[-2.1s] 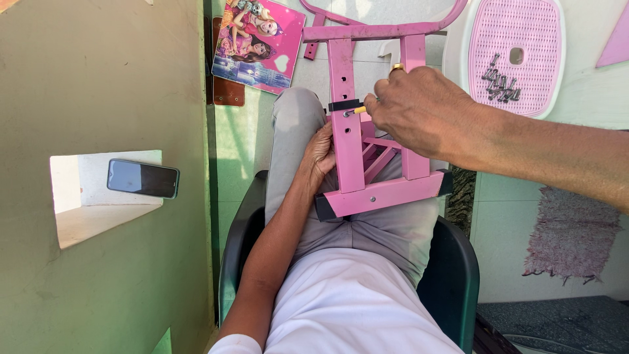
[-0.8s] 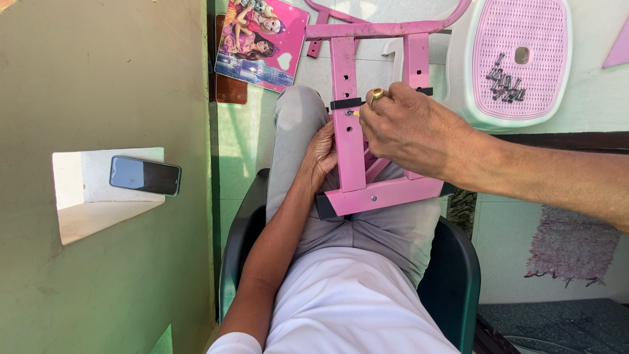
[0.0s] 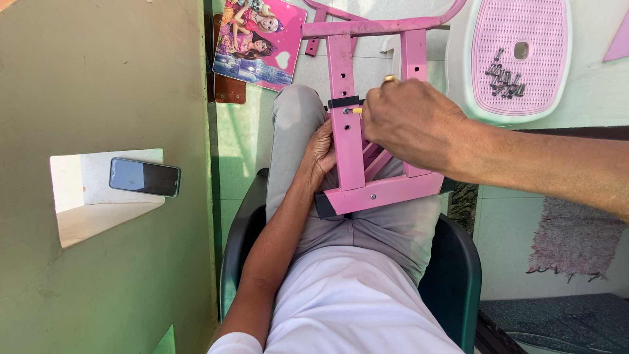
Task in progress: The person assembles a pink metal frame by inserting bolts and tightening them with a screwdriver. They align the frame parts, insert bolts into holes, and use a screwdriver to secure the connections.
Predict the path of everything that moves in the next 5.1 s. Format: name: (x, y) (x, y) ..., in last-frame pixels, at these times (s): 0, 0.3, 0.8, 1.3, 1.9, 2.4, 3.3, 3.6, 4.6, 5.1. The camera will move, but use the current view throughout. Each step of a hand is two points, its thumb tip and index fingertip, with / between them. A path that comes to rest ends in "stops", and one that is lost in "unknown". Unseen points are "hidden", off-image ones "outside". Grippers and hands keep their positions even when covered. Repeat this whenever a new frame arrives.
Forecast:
right hand: (389, 122)/(398, 112) (393, 116)/(395, 101) (380, 116)/(406, 114) (390, 126)/(392, 116) (374, 125)/(398, 108) (385, 120)/(386, 105) (386, 126)/(383, 108) (383, 125)/(370, 109) (365, 131)/(364, 92) (391, 127)/(383, 106)

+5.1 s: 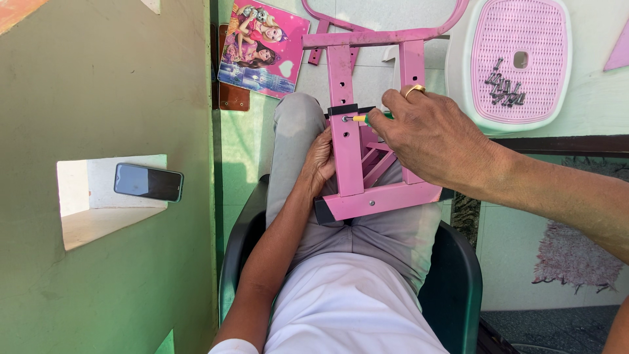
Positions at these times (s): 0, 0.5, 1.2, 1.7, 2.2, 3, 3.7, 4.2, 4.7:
right hand: (391, 137)/(383, 116) (394, 143)/(399, 120) (386, 144)/(381, 119) (374, 141)/(366, 108) (384, 132)/(366, 108) (387, 145)/(365, 109) (388, 134)/(374, 102) (386, 134)/(372, 102) (364, 125)/(390, 125)

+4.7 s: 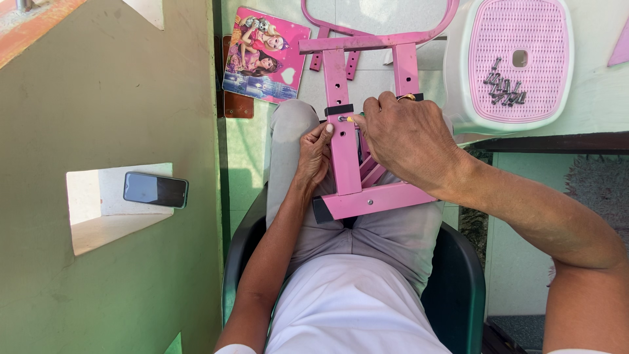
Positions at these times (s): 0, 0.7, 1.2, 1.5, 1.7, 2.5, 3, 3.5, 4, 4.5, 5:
green and yellow screwdriver: (351, 119) (357, 120) (361, 119) (362, 119) (370, 118) (560, 71) (548, 67) (545, 78) stops
pink base frame with black feet: (374, 171) (375, 172) (374, 171) (375, 171) (376, 170) (388, 162) (384, 163) (374, 170) (374, 176) stops
pink frame with curved tube and two legs: (371, 51) (372, 50) (373, 49) (374, 49) (373, 49) (385, 40) (379, 44) (368, 48) stops
right hand: (356, 125)/(382, 124) (385, 137)/(368, 126) (367, 136)/(385, 125) (396, 140)/(373, 118) (398, 135)/(378, 119) (566, 97)/(563, 98) (543, 93)/(558, 88) (382, 118)/(383, 111) (337, 125)/(344, 121) stops

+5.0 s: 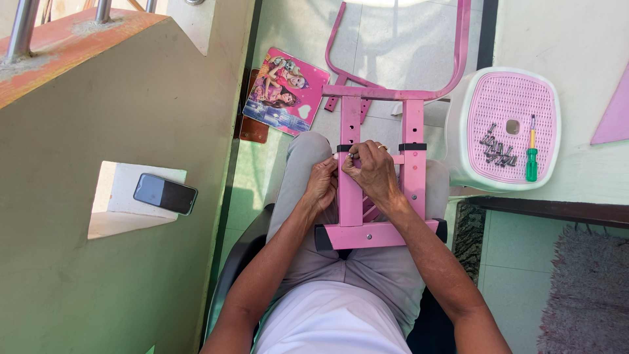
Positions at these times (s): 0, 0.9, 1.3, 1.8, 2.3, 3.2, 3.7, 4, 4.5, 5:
pink base frame with black feet: (374, 212) (375, 204) (370, 198) stops
pink frame with curved tube and two legs: (383, 99) (384, 100) (371, 96) stops
silver bolt: (351, 156) (383, 144) (366, 147) (366, 142) (361, 170) (366, 185) stops
small metal nut: hidden hidden (302, 151) (329, 164) (344, 167) (361, 180) (362, 181) stops
left hand: (337, 159)/(345, 159) (341, 158)/(347, 159) (305, 153)/(310, 152) (325, 167)/(329, 164) (339, 170)/(343, 161) (356, 182)/(361, 177) (357, 184)/(362, 178) (359, 186)/(363, 179) (362, 188)/(365, 175) (365, 190)/(367, 180)
right hand: (347, 159)/(353, 154) (375, 141)/(380, 140) (362, 145)/(369, 143) (360, 140)/(367, 137) (365, 175)/(368, 170) (374, 188)/(374, 182) (372, 191)/(373, 181) (375, 189)/(372, 183) (377, 186)/(371, 189) (380, 187)/(370, 191)

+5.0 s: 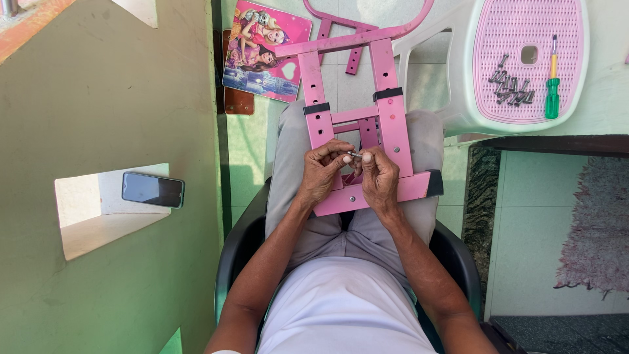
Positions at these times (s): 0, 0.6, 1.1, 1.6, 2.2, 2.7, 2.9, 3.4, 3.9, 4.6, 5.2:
right hand: (364, 154)/(355, 159) (361, 160)/(359, 150) (362, 160)/(354, 161) (356, 163)/(356, 158) (357, 163)/(357, 156) (358, 165)/(358, 158) (361, 162)/(356, 157) (362, 163)/(355, 156) (363, 162)/(353, 160) (361, 166)/(355, 161) (455, 109)/(450, 112)

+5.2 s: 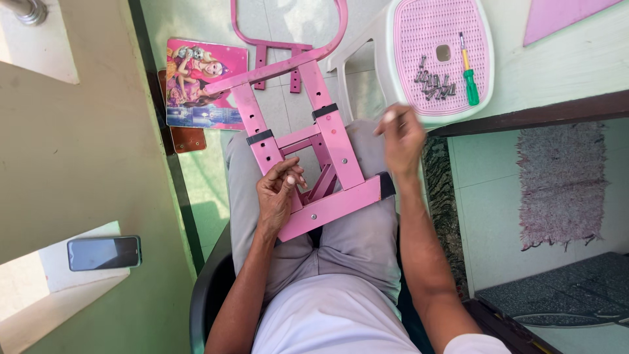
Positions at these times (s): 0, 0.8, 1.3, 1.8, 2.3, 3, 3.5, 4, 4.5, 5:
pink frame with curved tube and two legs: (276, 75) (276, 75) (276, 78) outside (264, 15) (276, 17) (259, 21) (266, 31) (257, 30) (230, 21)
black plastic collar: (325, 111) (325, 111) (327, 115) (315, 27) (318, 74) (327, 76) (328, 95) (327, 113) stops
left hand: (294, 177)/(296, 160) (298, 177)/(300, 167) (301, 196)/(266, 164) (299, 196)/(267, 164) (301, 197)/(271, 162) (253, 65)/(261, 82) (241, 61)/(253, 80) (245, 71)/(255, 90) (239, 72)/(252, 90) (218, 72)/(236, 90)
right hand: (389, 114)/(386, 117) (416, 71)/(421, 62) (311, 82)/(308, 93) outside (307, 27)/(300, 36) (318, 27)/(310, 36) (315, 56)/(306, 63) (312, 96)/(307, 85) (317, 102)/(310, 98) (318, 110)/(313, 106)

